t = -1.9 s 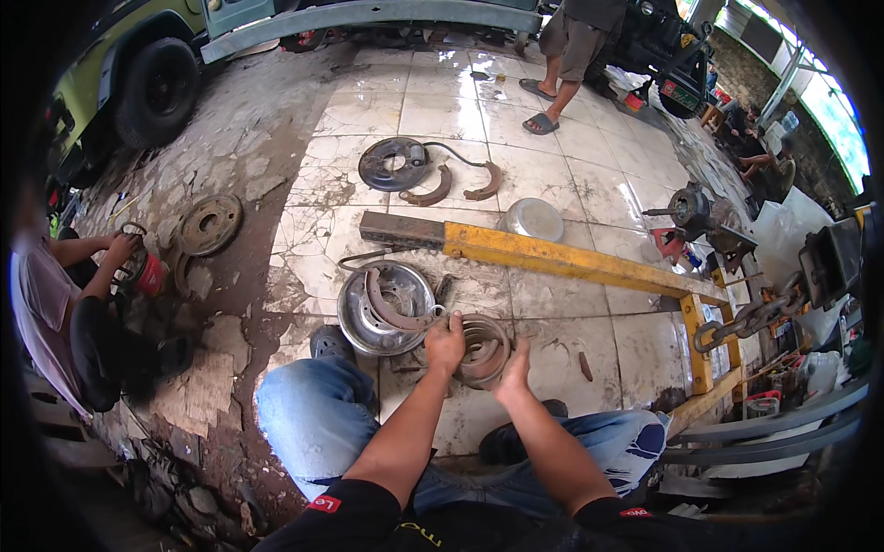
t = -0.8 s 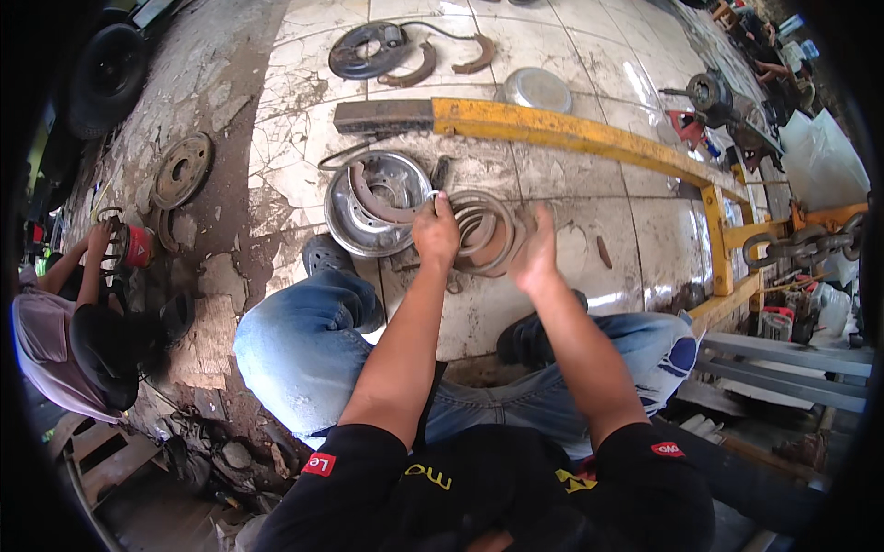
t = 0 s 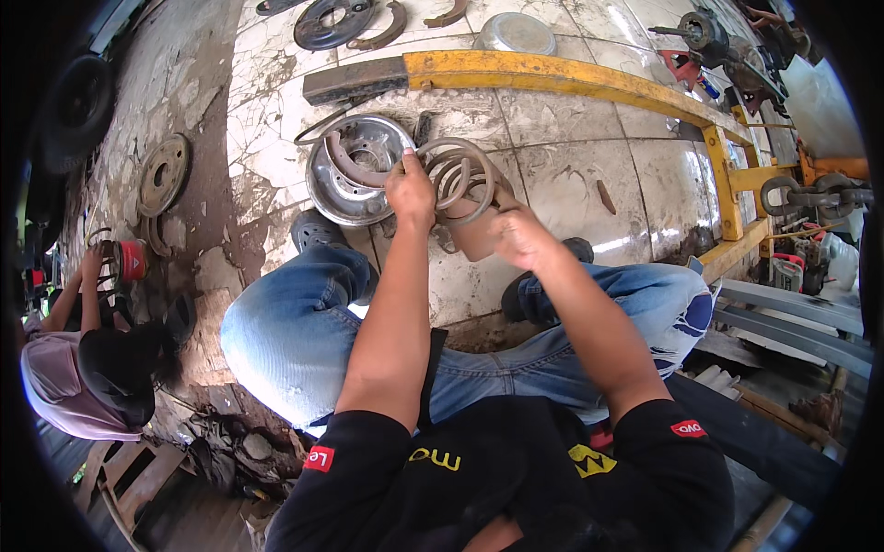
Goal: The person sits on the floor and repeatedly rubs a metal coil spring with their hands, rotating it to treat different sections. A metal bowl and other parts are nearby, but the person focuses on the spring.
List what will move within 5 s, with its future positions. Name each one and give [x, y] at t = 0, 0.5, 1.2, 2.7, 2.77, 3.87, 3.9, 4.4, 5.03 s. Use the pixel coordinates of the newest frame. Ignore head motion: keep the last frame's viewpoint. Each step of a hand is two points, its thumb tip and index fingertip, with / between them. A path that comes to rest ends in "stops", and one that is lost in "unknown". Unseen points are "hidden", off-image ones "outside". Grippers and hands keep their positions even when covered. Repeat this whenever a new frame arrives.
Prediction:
rusty metal coil spring: [456, 182] [472, 199] [464, 197] [469, 211] [463, 214] [470, 211] [471, 208] [492, 204] [494, 185]
reddish-brown sandpaper sheet: [481, 224] [513, 179] [488, 188] [487, 194] [486, 220] [499, 219] [502, 225] [514, 219] [521, 193]
left hand: [405, 150]/[419, 162] [449, 147]/[447, 165] [437, 147]/[439, 169] [435, 160]/[440, 165] [432, 160]/[437, 165] [438, 153]/[438, 158] [438, 152]/[436, 156] [459, 147]/[457, 152] [441, 146]/[450, 153]
right hand: [491, 230]/[478, 188] [526, 170]/[502, 152] [519, 141]/[472, 157] [508, 145]/[470, 165] [497, 159]/[466, 184] [505, 166]/[484, 190] [502, 174]/[487, 200] [525, 176]/[498, 193] [552, 157]/[499, 167]

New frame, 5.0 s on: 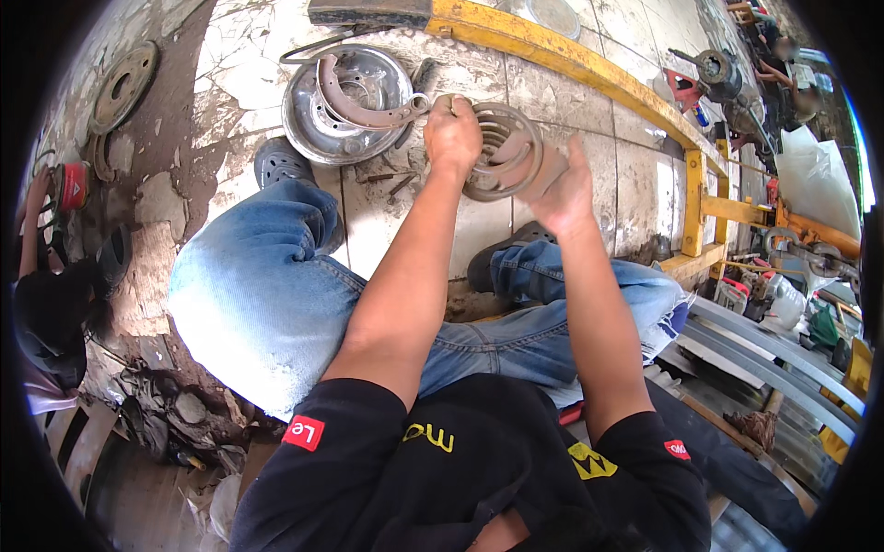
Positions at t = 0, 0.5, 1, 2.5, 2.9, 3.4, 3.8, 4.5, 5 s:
rusty metal coil spring: [499, 150] [491, 137] [486, 139] [470, 143] [465, 144] [461, 144] [464, 150] stops
reddish-brown sandpaper sheet: [529, 166] [546, 153] [525, 177] [492, 175] [494, 168] [487, 166] [499, 160] [505, 149] [504, 161]
left hand: [456, 96]/[458, 106] [444, 94]/[449, 116] [444, 92]/[448, 106] [419, 102]/[426, 117] [423, 94]/[429, 110] [422, 96]/[426, 112] [428, 95]/[431, 110] [431, 100]/[429, 114] [429, 101]/[428, 118]
right hand: [570, 138]/[512, 134] [581, 143]/[535, 123] [549, 151]/[508, 134] [542, 158]/[483, 141] [549, 148]/[495, 129] [540, 143]/[486, 135] [552, 140]/[499, 127] [549, 131]/[502, 123] [548, 142]/[497, 133]

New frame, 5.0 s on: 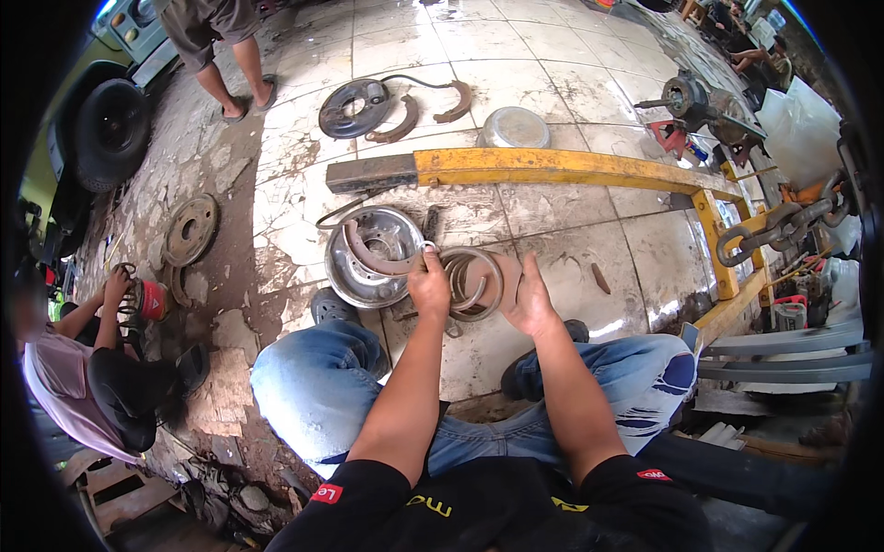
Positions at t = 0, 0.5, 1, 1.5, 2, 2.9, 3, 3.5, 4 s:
reddish-brown sandpaper sheet: [496, 282] [488, 290] [486, 295] [484, 293] [491, 283] [481, 255] [486, 245] [487, 245] [480, 263]
right hand: [528, 253]/[486, 259] [520, 259]/[484, 266] [522, 257]/[481, 267] [525, 258]/[482, 262] [517, 253]/[485, 262] [510, 212]/[480, 229] [504, 210]/[477, 228] [492, 217]/[485, 235] [491, 224]/[476, 237]

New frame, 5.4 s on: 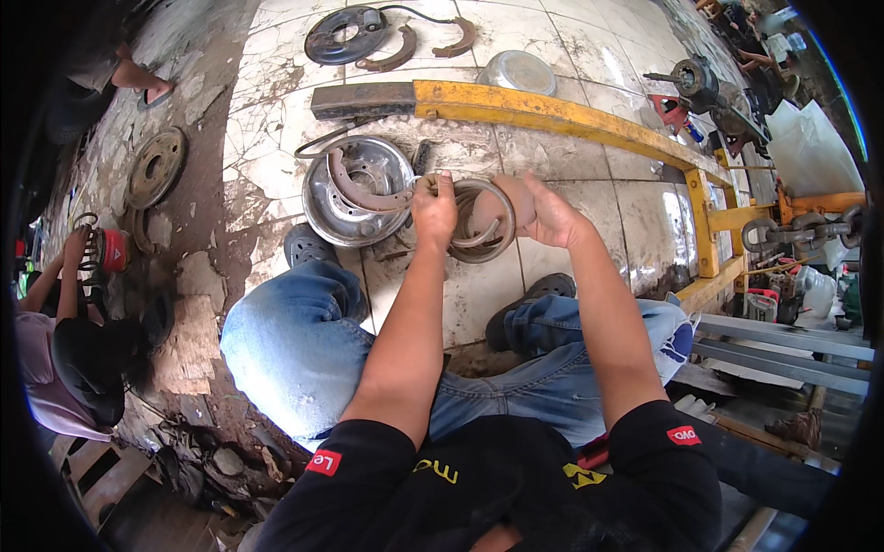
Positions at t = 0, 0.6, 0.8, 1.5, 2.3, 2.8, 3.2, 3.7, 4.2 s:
rusty metal coil spring: [478, 219] [457, 227] [459, 231] [459, 237] [471, 209] [487, 206] stops
reddish-brown sandpaper sheet: [503, 206] [503, 228] [498, 212] [487, 237] [492, 237] [501, 233] [506, 228] [484, 255] [483, 247]
left hand: [444, 173]/[441, 183] [420, 177]/[423, 198] [428, 178]/[427, 199] [426, 180]/[420, 203] [450, 151]/[447, 187] [472, 151]/[461, 180] [469, 153]/[461, 182] [468, 152]/[461, 180] [461, 153]/[457, 176]
right hand: [526, 169]/[496, 185] [514, 203]/[506, 208] [513, 190]/[487, 196] [514, 192]/[476, 210] [492, 263]/[480, 236] [496, 249]/[485, 229] [503, 243]/[488, 229] [494, 263]/[473, 233] [496, 258]/[478, 227]

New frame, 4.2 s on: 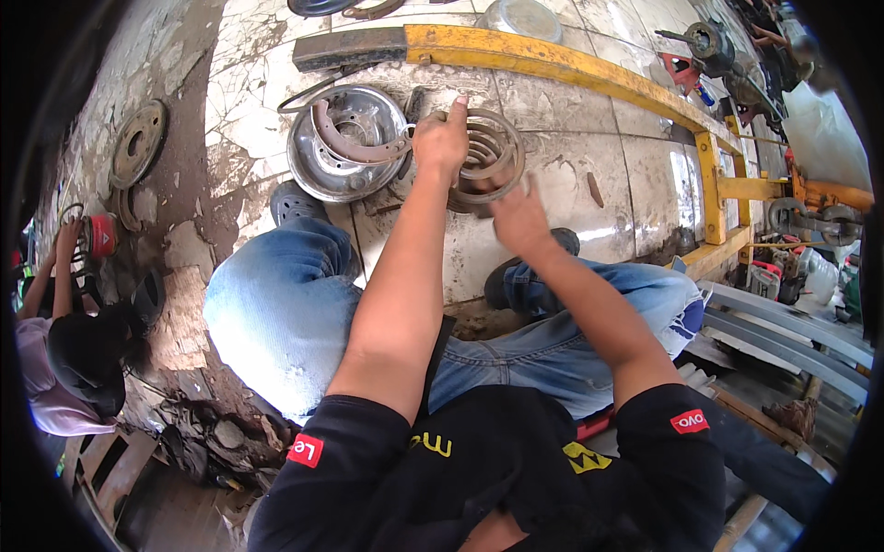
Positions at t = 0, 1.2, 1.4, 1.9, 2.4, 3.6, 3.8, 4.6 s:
reddish-brown sandpaper sheet: [482, 197] [485, 187] [484, 195] [499, 174] [497, 166] [504, 169] [498, 189] [480, 218]
right hand: [496, 210]/[476, 176] [489, 205]/[484, 173] [494, 221]/[482, 188] [512, 200]/[482, 172] [517, 190]/[489, 155] [518, 185]/[504, 146] [521, 203]/[493, 170] [494, 228]/[476, 200]

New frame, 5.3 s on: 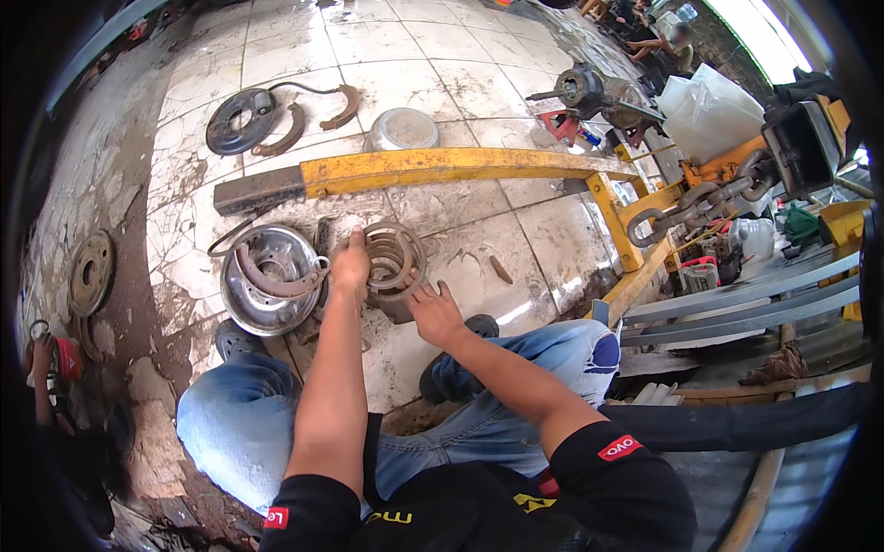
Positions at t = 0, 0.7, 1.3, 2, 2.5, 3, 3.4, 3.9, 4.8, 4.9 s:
rusty metal coil spring: [388, 262] [395, 258] [394, 263] [406, 268] [401, 268] [403, 267] [400, 274] [371, 269] stops
reddish-brown sandpaper sheet: [402, 305] [410, 298] [399, 303] [412, 311] [404, 312] [407, 309] [404, 319] [381, 320] [379, 294] [377, 293]
left hand: [355, 226]/[370, 239] [355, 250]/[376, 259] [359, 236]/[371, 246] [366, 246]/[383, 259] [360, 243]/[373, 258] [361, 243]/[377, 256] [361, 248]/[374, 257] [326, 248]/[343, 260] stops
right hand: [420, 313]/[400, 287] [416, 314]/[406, 290] [395, 320]/[385, 297] [396, 325]/[391, 305] [400, 336]/[389, 316] [403, 330]/[392, 303] [390, 338]/[384, 313] [376, 338]/[369, 310] [413, 313]/[386, 285] [408, 308]/[385, 281]

